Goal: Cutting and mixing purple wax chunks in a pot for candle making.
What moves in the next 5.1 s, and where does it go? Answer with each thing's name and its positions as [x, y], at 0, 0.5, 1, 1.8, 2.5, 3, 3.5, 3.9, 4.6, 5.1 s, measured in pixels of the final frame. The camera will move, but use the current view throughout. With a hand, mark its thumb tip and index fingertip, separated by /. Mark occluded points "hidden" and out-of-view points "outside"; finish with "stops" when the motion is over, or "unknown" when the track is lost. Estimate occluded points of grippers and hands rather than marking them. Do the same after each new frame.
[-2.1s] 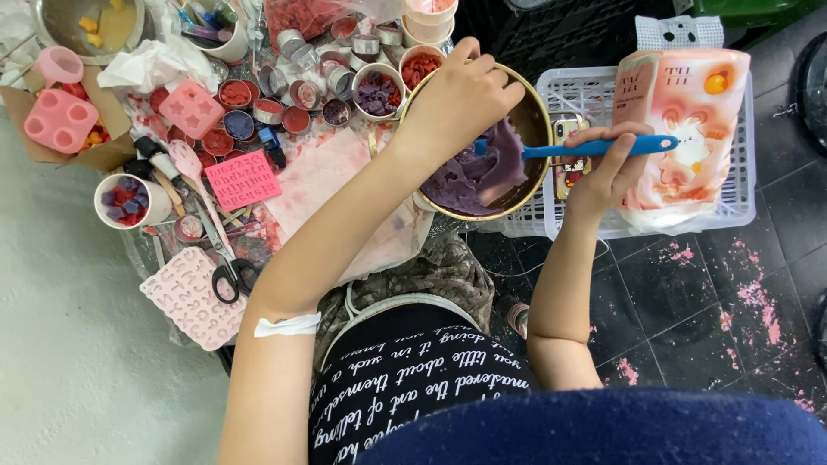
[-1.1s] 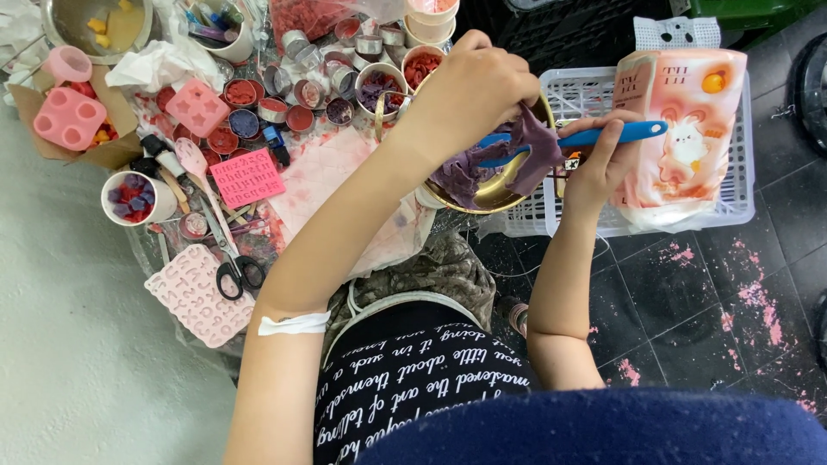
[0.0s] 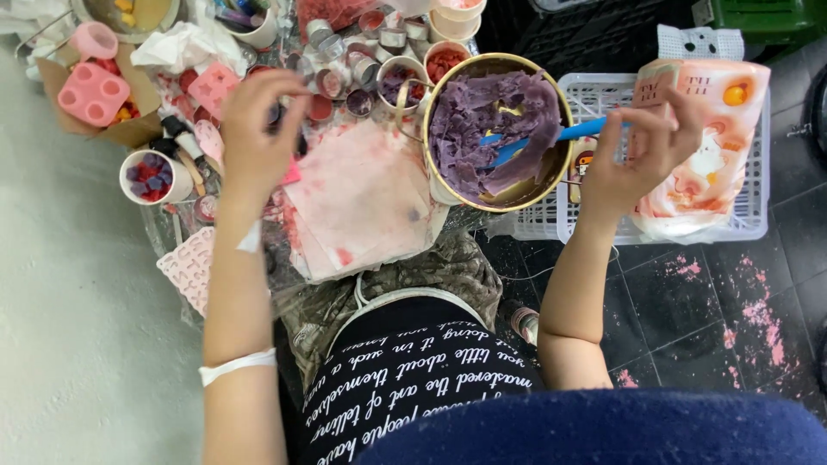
black-handled scissors: [243, 248] [243, 248] [233, 246] [491, 157] [603, 153] [575, 158] [539, 125] [542, 125] [590, 129] [526, 178]
smooth purple wax sheet: [532, 149] [532, 149] [532, 149] [532, 149] [532, 149] [528, 147] [513, 158] [512, 158] [504, 113] [492, 111]
left hand: [304, 100]/[299, 92] [244, 214]/[227, 212] [278, 254]/[253, 233] [512, 156]/[492, 137] [496, 165]/[494, 163] [517, 162]/[504, 148] [501, 165]/[490, 151] [503, 167]/[498, 146] [481, 130]/[488, 124] [475, 113]/[483, 113]
right hand: [624, 111]/[635, 110] [510, 141]/[514, 138] [476, 147]/[482, 143] [499, 204]/[489, 156] [580, 187]/[596, 154] [561, 187]/[580, 153] [538, 156]/[557, 130] [534, 150]/[556, 131] [570, 152]/[569, 129] [561, 194]/[504, 197]

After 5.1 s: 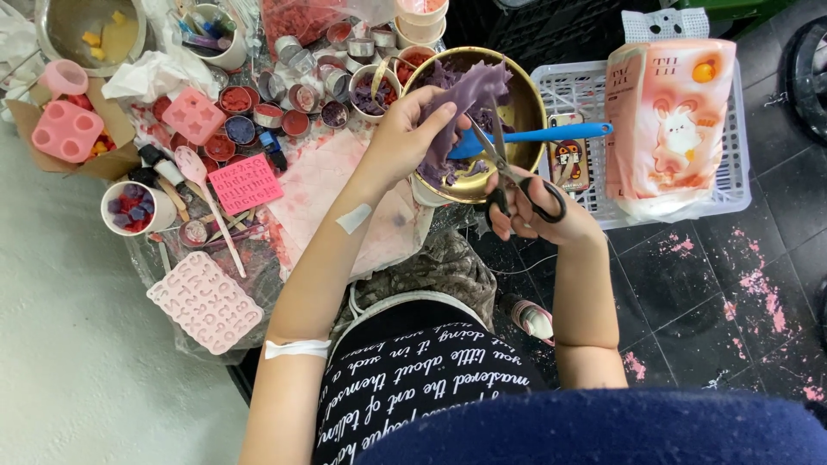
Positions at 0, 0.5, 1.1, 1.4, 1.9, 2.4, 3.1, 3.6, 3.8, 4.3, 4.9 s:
black-handled scissors: [505, 168] [494, 142] [508, 164] [495, 163] [492, 164] [490, 168] [485, 173] [486, 174] [487, 179] [483, 182] [483, 186]
smooth purple wax sheet: [465, 103] [457, 114] [448, 111] [469, 127] [465, 131] [468, 138] [457, 143] [458, 148] [460, 143] [457, 137] [455, 138]
left hand: [452, 106]/[461, 106] [453, 112]/[464, 116] [438, 104]/[450, 101] [459, 126]/[476, 116] [460, 130]/[475, 119] [467, 139]/[479, 127] [465, 136]/[472, 128] [466, 141]/[467, 129] [457, 143]/[457, 120] [466, 136]/[460, 112] [473, 138]/[463, 115]
right hand: [544, 181]/[489, 189] [530, 148]/[478, 163] [538, 191]/[484, 176] [507, 179]/[471, 161] [478, 188]/[474, 185] [483, 192]/[475, 152] [472, 196]/[469, 194] [477, 198]/[471, 196] [496, 207]/[468, 199] [484, 209]/[467, 202] [478, 211]/[465, 204]

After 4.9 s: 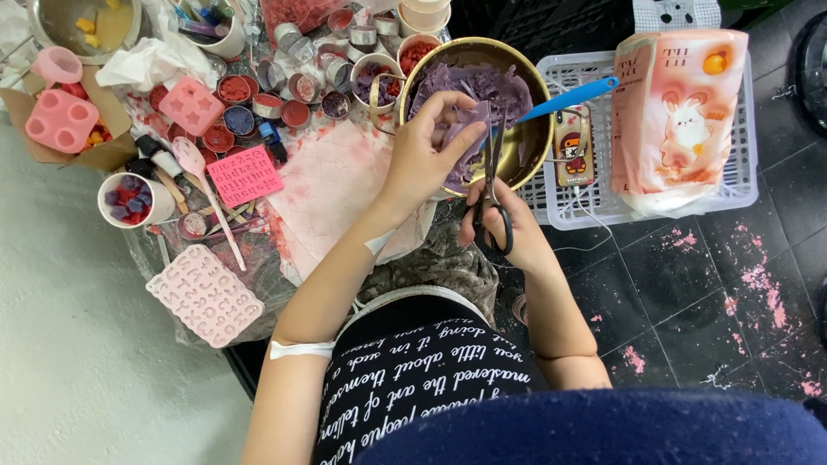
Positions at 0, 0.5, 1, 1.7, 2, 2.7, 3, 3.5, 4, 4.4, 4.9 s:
black-handled scissors: [490, 181] [487, 183] [483, 181] [485, 184] [487, 181] [489, 186] [485, 183] [543, 170] [550, 167] [525, 180] [520, 157]
smooth purple wax sheet: [467, 132] [465, 134] [472, 135] [474, 131] [480, 134] [484, 128] [483, 128] hidden hidden hidden hidden
jagged purple wax chunk: hidden hidden hidden hidden hidden hidden hidden [505, 93] [509, 66] [504, 64] [473, 76]
left hand: [481, 131]/[472, 106] [478, 128]/[462, 113] [474, 125]/[472, 115] [477, 129]/[469, 116] [472, 130]/[476, 116] [474, 125]/[473, 119] [474, 124]/[475, 117] [516, 125]/[505, 102] [507, 55]/[505, 52] [499, 41]/[502, 33] [447, 66]/[452, 59]
right hand: [485, 206]/[470, 199] [485, 212]/[467, 202] [470, 207]/[467, 203] [472, 207]/[463, 203] [470, 205]/[469, 203] [486, 216]/[468, 205] [468, 216]/[468, 206] [555, 199]/[517, 183] [567, 192]/[521, 177] [584, 190]/[504, 206] [577, 143]/[496, 178]

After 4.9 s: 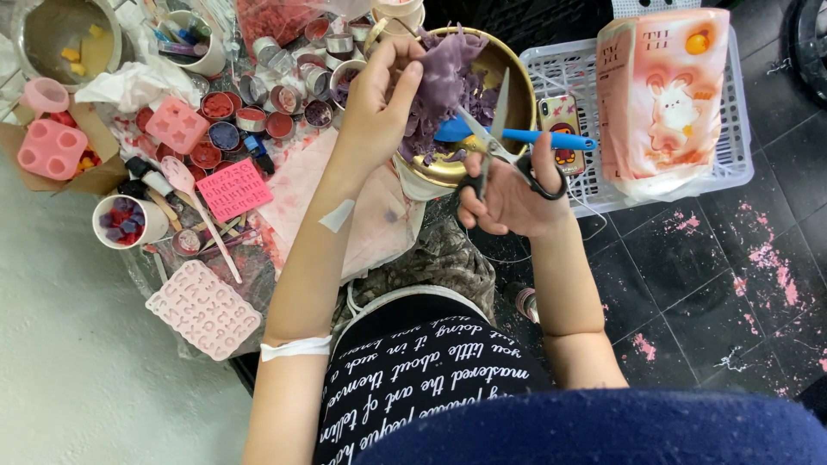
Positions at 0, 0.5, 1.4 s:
black-handled scissors: [499, 151] [489, 122] [495, 149]
jagged purple wax chunk: [445, 75] [450, 91] [430, 101]
left hand: [418, 67]/[422, 60] [421, 103]/[426, 100] [407, 87]/[411, 83]
right hand: [554, 133]/[477, 174] [527, 107]/[473, 144] [546, 138]/[479, 176]

